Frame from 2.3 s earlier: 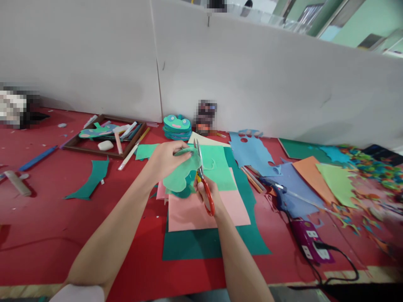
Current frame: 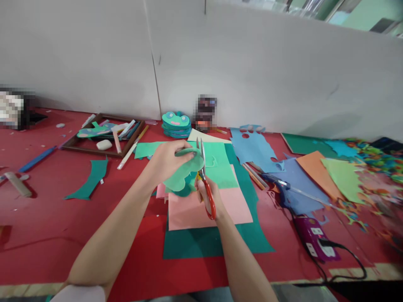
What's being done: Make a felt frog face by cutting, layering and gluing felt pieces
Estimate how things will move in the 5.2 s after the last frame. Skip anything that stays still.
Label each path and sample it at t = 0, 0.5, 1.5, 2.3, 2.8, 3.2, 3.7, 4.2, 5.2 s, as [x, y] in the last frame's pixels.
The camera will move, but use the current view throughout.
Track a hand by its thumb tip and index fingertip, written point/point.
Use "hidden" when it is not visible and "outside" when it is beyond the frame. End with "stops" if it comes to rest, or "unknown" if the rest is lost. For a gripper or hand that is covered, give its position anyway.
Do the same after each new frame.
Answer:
red and yellow scissors: [203, 176] [203, 177] [201, 177] [201, 177] [223, 174] [243, 181] [247, 187] stops
light green felt frog face cutout: [183, 171] [181, 170] [178, 171] [177, 172] [182, 175] [171, 181] [186, 178] [218, 166] [217, 166]
left hand: [194, 154]/[191, 156] [192, 152]/[189, 156] [191, 153]/[189, 156] [191, 153]/[188, 157] [191, 153]/[190, 157] [176, 161]/[174, 163] [181, 168]/[179, 166] [191, 178]/[192, 175] [176, 163]/[176, 172]
right hand: [197, 180]/[199, 189] [196, 181]/[199, 190] [195, 183]/[199, 191] [194, 183]/[202, 192] [217, 178]/[226, 185] [244, 188]/[247, 185] [193, 177]/[196, 185] [220, 166]/[220, 171] [219, 166]/[219, 170]

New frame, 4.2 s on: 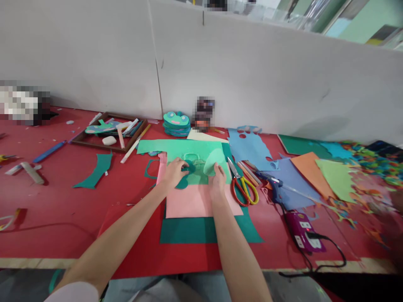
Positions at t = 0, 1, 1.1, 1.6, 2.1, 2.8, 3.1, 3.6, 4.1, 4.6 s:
light green felt frog face cutout: [213, 162] [213, 162] [212, 162] [211, 161] [208, 160] [189, 167] [189, 166] [191, 161] stops
dark green felt frog face cutout: [184, 174] [182, 173] [182, 173] [182, 174] [182, 165] [188, 154] [188, 154] [190, 156] [192, 158] [192, 159]
left hand: [189, 173]/[190, 170] [174, 156]/[174, 166] [132, 141]/[149, 150] [184, 169]/[181, 163] [179, 159]/[175, 158] [182, 159]/[185, 156] [188, 163]/[188, 160] [185, 160]/[185, 158] [186, 160]/[186, 162] [187, 161]/[186, 163]
right hand: [215, 162]/[216, 167] [214, 162]/[215, 166] [215, 162]/[216, 166] [212, 161]/[214, 163] [211, 159]/[210, 161] [195, 165]/[193, 169] [196, 164]/[195, 167] [200, 162]/[203, 163] [204, 160]/[205, 167] [204, 160]/[205, 168]

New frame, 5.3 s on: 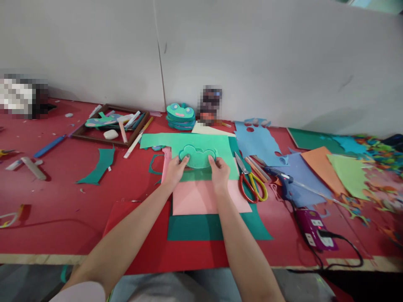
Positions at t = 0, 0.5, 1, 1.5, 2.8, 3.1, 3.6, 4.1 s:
light green felt frog face cutout: [197, 158] [197, 157] [199, 156] [198, 156] [200, 163] [200, 165] stops
dark green felt frog face cutout: [197, 154] [197, 155] [199, 155] [198, 155] [200, 162] [200, 166] [202, 170] [202, 170]
left hand: [190, 155]/[190, 157] [192, 156]/[192, 156] [198, 162]/[195, 157] [197, 160]/[194, 158] [190, 163]/[188, 152] [189, 165]/[188, 155] [202, 175]/[204, 163] [204, 177]/[206, 165]
right hand: [210, 156]/[212, 165] [207, 157]/[209, 161] [207, 158]/[210, 161] [206, 158]/[210, 162] [213, 158]/[214, 161] [211, 162]/[213, 161] stops

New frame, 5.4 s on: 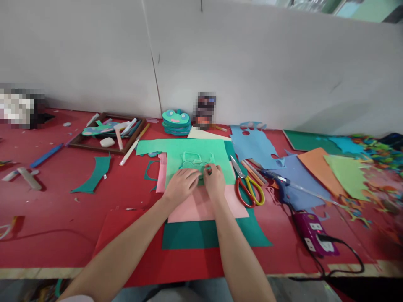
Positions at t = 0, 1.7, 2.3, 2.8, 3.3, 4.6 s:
blue hot glue gun: [278, 180] hidden [282, 174] [294, 168] [291, 157] [218, 161]
periwinkle blue felt sheet: [301, 183] hidden [286, 167] [277, 170] stops
left hand: [197, 179]/[201, 176] [189, 177]/[198, 178] [189, 177]/[198, 178] [189, 176]/[198, 178] [186, 174]/[195, 172] [185, 166]/[192, 165]

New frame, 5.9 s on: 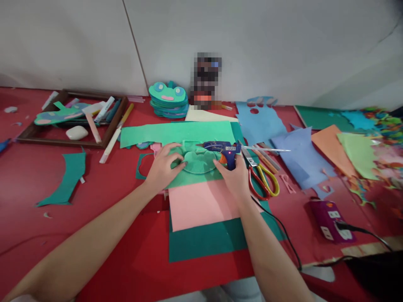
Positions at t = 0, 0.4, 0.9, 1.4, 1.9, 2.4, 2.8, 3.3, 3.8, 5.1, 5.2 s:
light green felt frog face cutout: [200, 161] [187, 143] [171, 135] [164, 134] [164, 134] [164, 132] [167, 106] [195, 134] [212, 144] [194, 149] [194, 149]
blue hot glue gun: [225, 152] [230, 149] [230, 149] [229, 150] [225, 152] [226, 151] [241, 146] [234, 152] [224, 156] [217, 158] [220, 157]
left hand: [185, 162]/[182, 163] [175, 150]/[170, 154] [161, 143]/[154, 136] [178, 160]/[184, 153] [201, 188]/[202, 173] [173, 155]/[171, 147] [176, 160]/[168, 134] [196, 186]/[195, 151] [195, 191]/[205, 164] [191, 177]/[195, 153] [191, 178]/[196, 155]
right hand: [216, 161]/[226, 158] [221, 159]/[230, 155] [220, 158]/[230, 155] [220, 158]/[229, 159] [216, 161]/[227, 158] [217, 160]/[227, 157] [226, 155]/[238, 155] [228, 158]/[231, 155] [218, 162]/[222, 159] [209, 169]/[217, 165] [212, 167]/[220, 163]

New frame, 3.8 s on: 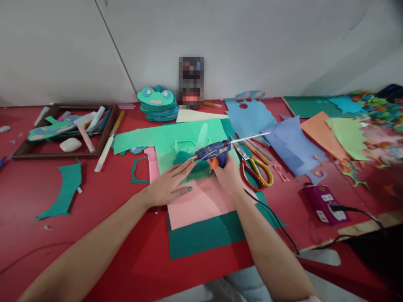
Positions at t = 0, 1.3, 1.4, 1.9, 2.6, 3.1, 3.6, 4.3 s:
light green felt frog face cutout: [200, 143] [184, 149] [184, 149] [190, 157] [191, 158] [191, 159] [192, 158] [189, 159]
left hand: [190, 189]/[196, 162] [185, 176]/[187, 153] [185, 177]/[188, 155] [180, 168]/[188, 161] [184, 174]/[192, 169] [188, 182]/[198, 175] [189, 183]/[200, 176] [189, 183]/[201, 178]
right hand: [209, 159]/[213, 156] [202, 167]/[210, 162] [204, 165]/[212, 160] [211, 160]/[215, 156] [210, 161]/[213, 155] [202, 164]/[213, 157] [214, 155]/[224, 150] [210, 159]/[216, 156]

